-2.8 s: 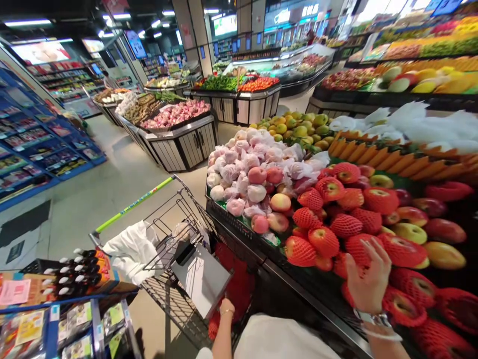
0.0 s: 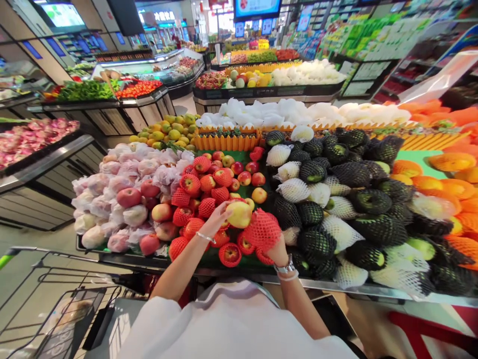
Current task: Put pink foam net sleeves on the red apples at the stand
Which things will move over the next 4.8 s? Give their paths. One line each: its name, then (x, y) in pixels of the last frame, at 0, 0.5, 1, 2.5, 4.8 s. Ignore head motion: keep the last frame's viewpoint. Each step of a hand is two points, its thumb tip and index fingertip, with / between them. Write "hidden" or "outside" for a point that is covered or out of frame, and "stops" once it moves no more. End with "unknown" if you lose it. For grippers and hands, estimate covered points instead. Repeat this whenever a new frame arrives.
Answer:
pink foam net sleeve: (262, 229) (223, 242) (211, 249) (216, 248) (209, 264)
yellow-red apple: (239, 213) (211, 234) (211, 247) (220, 245) (209, 257)
left hand: (233, 207)/(233, 204) (207, 237)/(212, 231) unknown
right hand: (254, 234)/(254, 218) (214, 246)/(206, 234) (216, 253)/(209, 246) (213, 259)/(221, 242) (214, 272)/(211, 239)

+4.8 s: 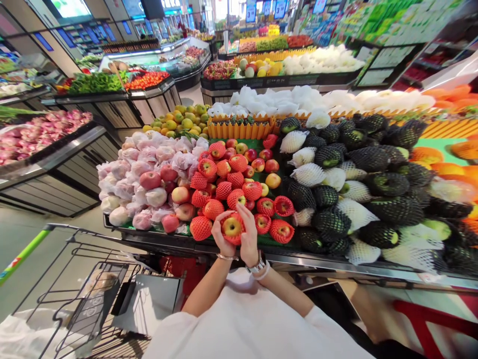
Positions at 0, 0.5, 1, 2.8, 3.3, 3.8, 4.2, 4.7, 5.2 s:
pink foam net sleeve: (233, 232) (229, 228) (232, 227) (250, 215) stops
yellow-red apple: (232, 227) (229, 228) (232, 227) (250, 215) stops
pink foam net sleeve: hidden hidden hidden hidden hidden (164, 283) (206, 254) (238, 249) (251, 238)
right hand: (244, 232)/(238, 207) (249, 240)/(240, 210) (246, 225)/(245, 205) (247, 232)/(258, 214) (252, 227)/(260, 213) (279, 223)/(278, 216) (252, 235)/(247, 233) (242, 245)/(239, 232) (257, 229)/(253, 228)

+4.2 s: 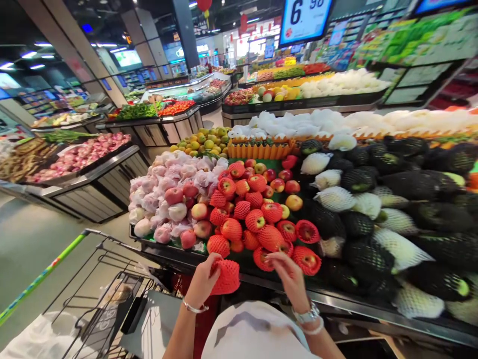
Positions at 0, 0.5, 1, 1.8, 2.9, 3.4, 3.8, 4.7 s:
pink foam net sleeve: (225, 276) (259, 275) (274, 265) (245, 246) hidden (252, 251) (253, 252) (252, 267)
yellow-red apple: (294, 202) (294, 202) (294, 202) (294, 200) (298, 218) (275, 237) (256, 248) (256, 261)
left hand: (218, 268)/(223, 264) (244, 268)/(252, 259) (260, 268)/(255, 275) (244, 255)/(248, 255) unknown
right hand: (275, 261)/(269, 258) (264, 272)/(260, 257) (280, 255)/(276, 253) (296, 202)/(298, 196) (308, 218)/(297, 206) (289, 240)/(282, 224) (267, 253)/(260, 235) (257, 266)/(256, 240)

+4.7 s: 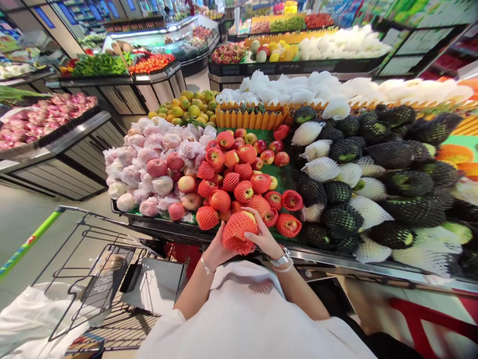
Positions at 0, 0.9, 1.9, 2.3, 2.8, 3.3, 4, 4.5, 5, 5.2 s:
pink foam net sleeve: (239, 233) (249, 224) (243, 228) (243, 231) (246, 224) (273, 231) (256, 224) (259, 219) (259, 213) (265, 223)
yellow-red apple: (243, 228) (249, 226) (246, 228) (246, 231) (249, 222) (279, 229) (260, 224) (262, 219) (263, 215) (268, 223)
left hand: (227, 221)/(247, 227) (238, 225)/(238, 225) (234, 221)/(244, 217) (232, 226)/(243, 220) (260, 238)/(241, 208) (265, 231)/(266, 213) (252, 209)/(261, 208) (255, 207)/(265, 205) (261, 213)/(263, 207) (262, 212)/(271, 206)
right hand: (243, 233)/(244, 209) (260, 217)/(248, 209) (261, 223)/(259, 221) (263, 214)/(258, 216) (285, 210)/(268, 197) (298, 223)/(282, 217) (271, 215)/(264, 203) (282, 209)/(268, 199) (266, 232)/(272, 205) (268, 241)/(278, 208)

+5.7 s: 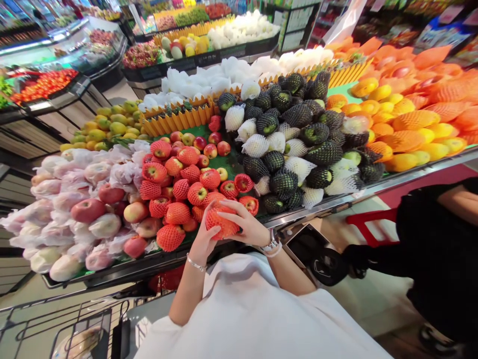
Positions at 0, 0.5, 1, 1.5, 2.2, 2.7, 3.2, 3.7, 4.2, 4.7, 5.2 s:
pink foam net sleeve: (222, 220) (220, 220) (233, 189) (228, 156) (227, 164) stops
yellow-red apple: (222, 220) (220, 220) (233, 188) (228, 156) (227, 164) stops
pink foam net sleeve: hidden hidden hidden hidden hidden hidden hidden (165, 297) (215, 206) (216, 201) (226, 197)
left hand: (221, 224)/(214, 202) (230, 227)/(210, 206) (239, 197)/(224, 172) (232, 145)/(230, 148) (152, 187)/(153, 181) unknown
right hand: (224, 236)/(216, 213) (246, 206)/(234, 184) (257, 186)/(246, 171) (295, 184)/(293, 179) (263, 184)/(261, 180) (213, 214)/(208, 210) (214, 223)/(213, 220) (231, 198)/(228, 198) (228, 200)/(222, 202) (226, 196)/(222, 199) (223, 200)/(218, 192)

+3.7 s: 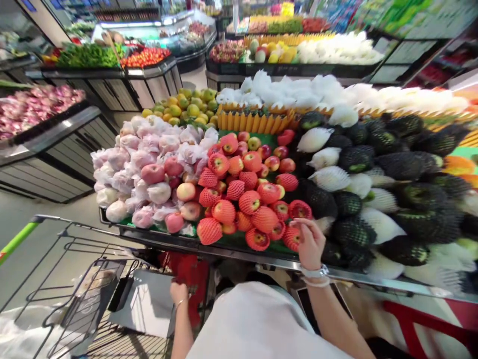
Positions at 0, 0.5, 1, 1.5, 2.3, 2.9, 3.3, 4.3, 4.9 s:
pink foam net sleeve: (181, 279) (293, 230) (291, 223) (303, 223) (319, 249) hidden hidden (292, 213) (305, 215)
red apple: (272, 163) (272, 163) (272, 163) (272, 163) (274, 158) (297, 194) (291, 216) (287, 211) (295, 214)
left hand: (184, 275)/(184, 282) (294, 231)/(269, 208) (281, 221)/(280, 206) (285, 220)/(284, 216) (284, 166)/(275, 152) (316, 198)/(302, 178) (311, 218)/(300, 207) (276, 202)/(292, 209) (291, 208)/(302, 208)
right hand: (302, 225)/(296, 223) (309, 229)/(300, 227) (302, 223)/(297, 223) (297, 224)/(292, 213) (309, 256)/(305, 231) unknown

